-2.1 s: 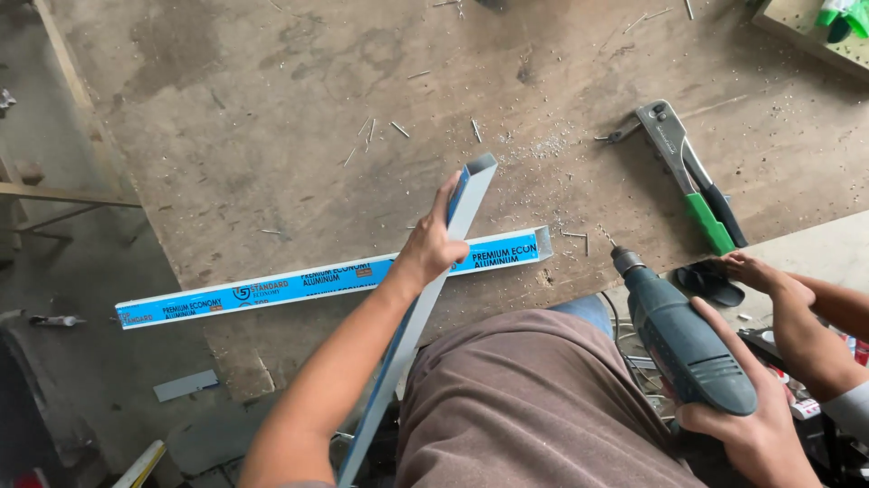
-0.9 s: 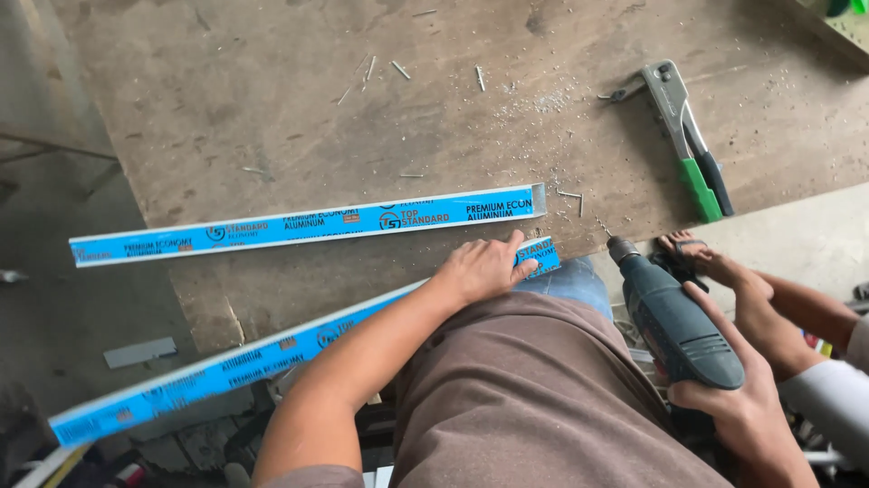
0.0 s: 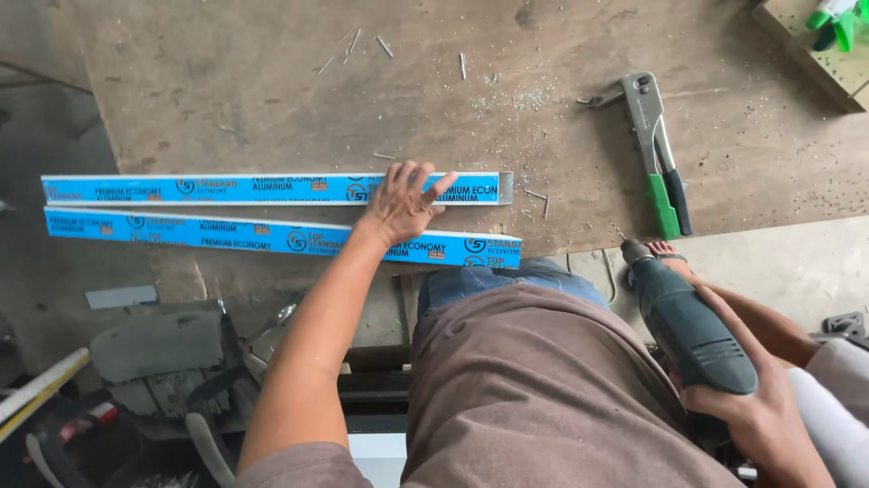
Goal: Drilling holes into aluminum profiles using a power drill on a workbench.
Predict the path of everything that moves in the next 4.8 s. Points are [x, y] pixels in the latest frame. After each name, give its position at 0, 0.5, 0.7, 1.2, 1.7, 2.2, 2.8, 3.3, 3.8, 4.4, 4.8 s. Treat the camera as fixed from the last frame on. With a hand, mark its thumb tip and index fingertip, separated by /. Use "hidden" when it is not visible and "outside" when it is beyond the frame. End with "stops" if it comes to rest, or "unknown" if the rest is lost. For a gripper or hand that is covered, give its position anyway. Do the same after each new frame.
dark teal power drill: [688, 323] [593, 329] [579, 335] [577, 303] [546, 293] [539, 297] [529, 288] [537, 269] [538, 256] [534, 258] [524, 249]
aluminum profile with blue printed film: [281, 237] [281, 237] [281, 237] [268, 213] [277, 198] [278, 195] [277, 190] [274, 187] [275, 186] stops
aluminum profile with blue printed film: [276, 190] [271, 125] stops
left hand: [439, 207]/[452, 177] [410, 92]/[428, 67] [477, 214]/[495, 194] [463, 219]/[491, 191] [498, 204]/[483, 158] [498, 196]/[481, 158] [497, 192]/[481, 157] [496, 197]/[481, 159] [491, 198]/[482, 159] [476, 187]/[480, 156] [494, 193]/[481, 157]
right hand: [687, 404]/[695, 289] [573, 403]/[610, 303] [559, 407]/[598, 306] [563, 375]/[590, 271] [539, 357]/[555, 262] [531, 359]/[548, 266] [516, 347]/[541, 253] [532, 324]/[539, 233] [520, 311]/[542, 220] [514, 314]/[538, 223] [496, 305]/[527, 217]

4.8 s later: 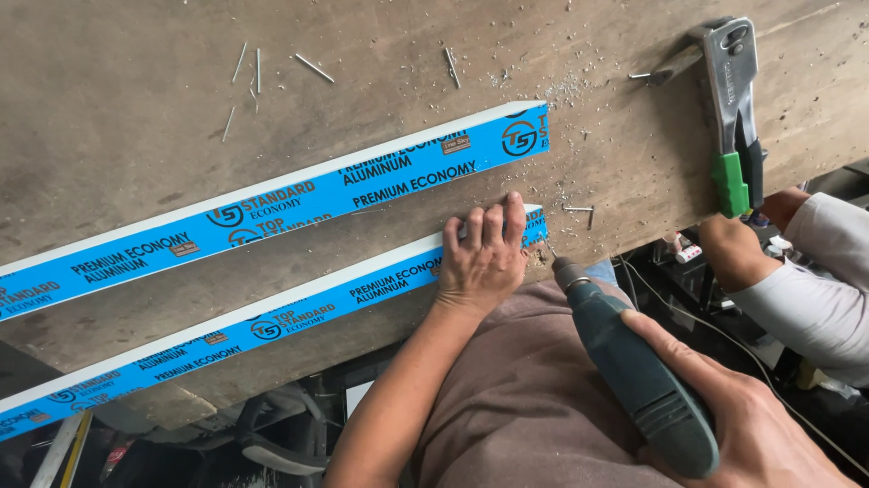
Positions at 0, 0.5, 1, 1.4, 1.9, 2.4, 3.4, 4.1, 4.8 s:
dark teal power drill: [637, 369] [657, 376] [651, 402] [655, 383] [648, 365] [642, 367] [641, 365] [648, 359] [614, 329]
aluminum profile with blue printed film: [262, 329] [266, 339] [275, 358] [275, 358] [271, 339] [269, 336] [263, 331] [259, 326] [257, 325]
left hand: [541, 238]/[514, 196] [536, 245]/[518, 200] [606, 289]/[657, 314] [603, 286]/[618, 294] [544, 230]/[519, 210] [541, 225]/[517, 210] [531, 235]/[517, 205] [521, 239]/[513, 204] [532, 239]/[515, 205]
right hand: [629, 461]/[621, 310] [661, 460]/[655, 319] [658, 477]/[654, 363] [657, 464]/[659, 343] [654, 449]/[652, 318] [647, 452]/[649, 321] [647, 447]/[637, 310] [650, 449]/[645, 301] [619, 427]/[612, 289]

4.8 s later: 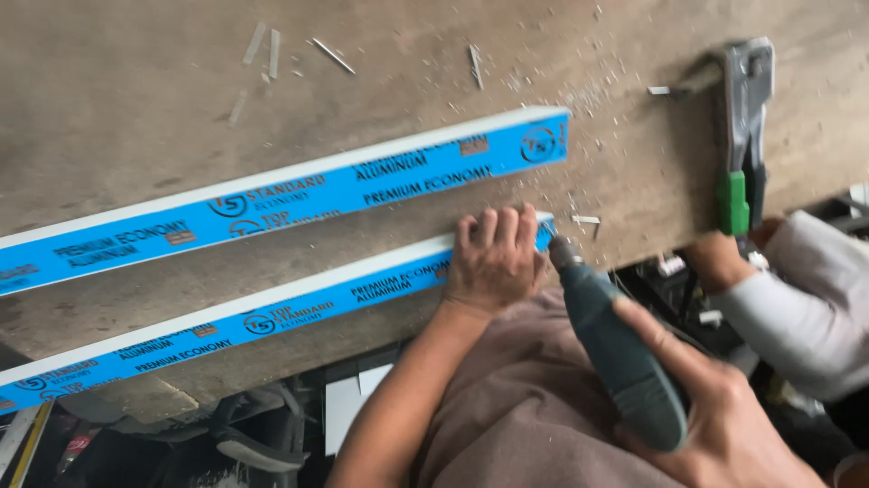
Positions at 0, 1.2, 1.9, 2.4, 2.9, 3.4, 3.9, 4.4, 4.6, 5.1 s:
dark teal power drill: [621, 347] [758, 427] [770, 444] [725, 416] [665, 403] [642, 393] [639, 396] [636, 395] [635, 399] [638, 392]
aluminum profile with blue printed film: [257, 324] hidden hidden [233, 244] [249, 323] [239, 328] [238, 325] [237, 327] [236, 325] [230, 321]
right hand: [622, 445]/[621, 307] outside/[777, 392] outside/[763, 439] outside/[743, 379] [662, 484]/[672, 358] [647, 477]/[650, 347] [643, 482]/[649, 348] [642, 482]/[647, 347] [642, 485]/[638, 346] [667, 476]/[629, 333]

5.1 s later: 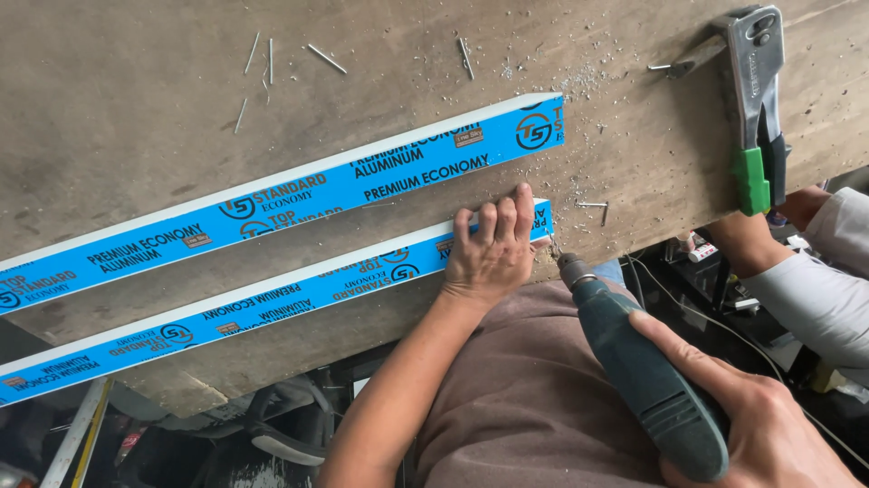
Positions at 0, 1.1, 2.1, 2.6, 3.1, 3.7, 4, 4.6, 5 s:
dark teal power drill: [645, 370] [709, 381] [674, 396] [649, 371] [645, 369] [642, 369] [636, 371] [631, 371] [637, 368]
left hand: [555, 238]/[522, 186] [558, 268]/[529, 198] [563, 283]/[582, 282] [561, 232]/[533, 201] [551, 224]/[530, 204] [551, 221]/[529, 205] [548, 232]/[529, 202] [537, 241]/[527, 199] [537, 241]/[528, 201]
right hand: [676, 455]/[634, 312] [712, 470]/[714, 319] [677, 466]/[681, 349] [660, 449]/[663, 323] [659, 450]/[652, 324] [651, 452]/[646, 323] [652, 452]/[634, 315] [644, 451]/[626, 308] [652, 451]/[631, 309]

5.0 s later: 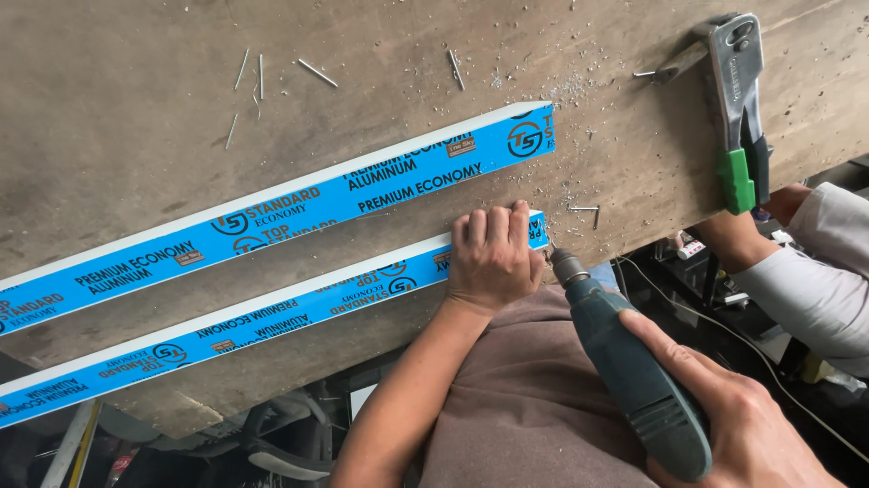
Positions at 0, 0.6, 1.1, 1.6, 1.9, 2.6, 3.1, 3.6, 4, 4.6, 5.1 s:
dark teal power drill: [634, 369] [614, 339] [773, 348] [745, 360] [756, 356] [742, 361] [732, 364] [670, 394] [651, 380] [643, 375] [644, 375]
aluminum profile with blue printed film: [242, 332] [242, 330] [247, 342] [226, 310] [86, 297] [203, 103] [160, 115] stops
aluminum profile with blue printed film: [200, 243] [200, 243] [200, 243] [200, 243] [200, 243] [200, 243] [196, 268] [253, 323] [256, 326] [251, 322] [251, 320]
left hand: [530, 245]/[519, 206] [542, 243]/[523, 205] [500, 282]/[502, 242] [353, 300]/[313, 240] [231, 258]/[235, 220] [434, 76]/outside [461, 194]/[485, 150] [503, 265]/[497, 202] [553, 251]/[529, 193] [549, 241]/[523, 195] [549, 240]/[522, 196]
right hand: [652, 451]/[626, 310] [643, 425]/[615, 291] [757, 449]/[780, 291] [733, 449]/[757, 320] [737, 442]/[769, 316] unknown

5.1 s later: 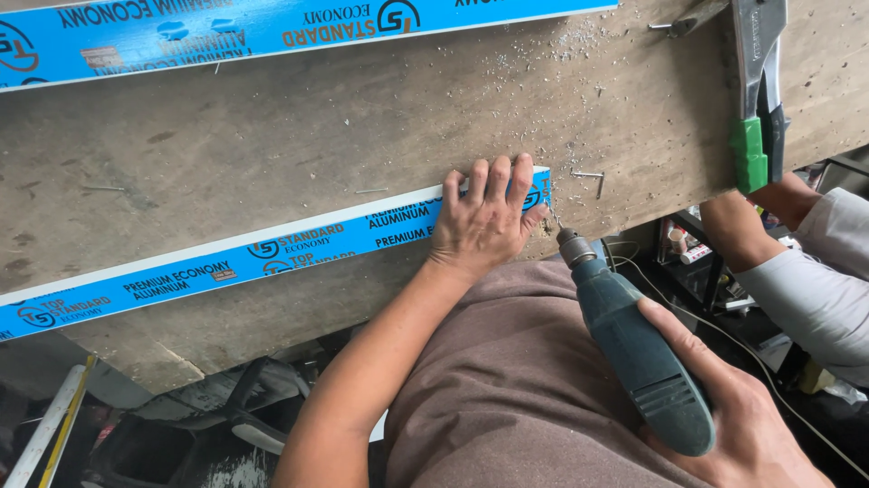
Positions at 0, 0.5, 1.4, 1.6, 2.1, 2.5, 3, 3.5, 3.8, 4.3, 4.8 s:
dark teal power drill: [637, 347] [638, 346] [636, 340] [640, 337] [651, 331] [628, 308] [695, 343] [595, 365] [657, 351] [639, 337] [637, 336]
left hand: [547, 204]/[523, 155] [546, 204]/[522, 155] [541, 212]/[524, 155] [543, 208]/[524, 156] [525, 196]/[523, 155] [539, 203]/[525, 154] [535, 225]/[547, 171] [561, 254]/[583, 291] [543, 247]/[559, 240] [550, 199]/[524, 175] [552, 193]/[519, 174]
right hand: [641, 432]/[647, 300] [642, 431]/[648, 298] [622, 422]/[635, 278] [638, 419]/[635, 275] [666, 419]/[642, 273] [647, 401]/[622, 260] [697, 429]/[708, 290] [613, 435]/[590, 339] [656, 440]/[659, 315] [649, 419]/[645, 294] [645, 417]/[641, 294]

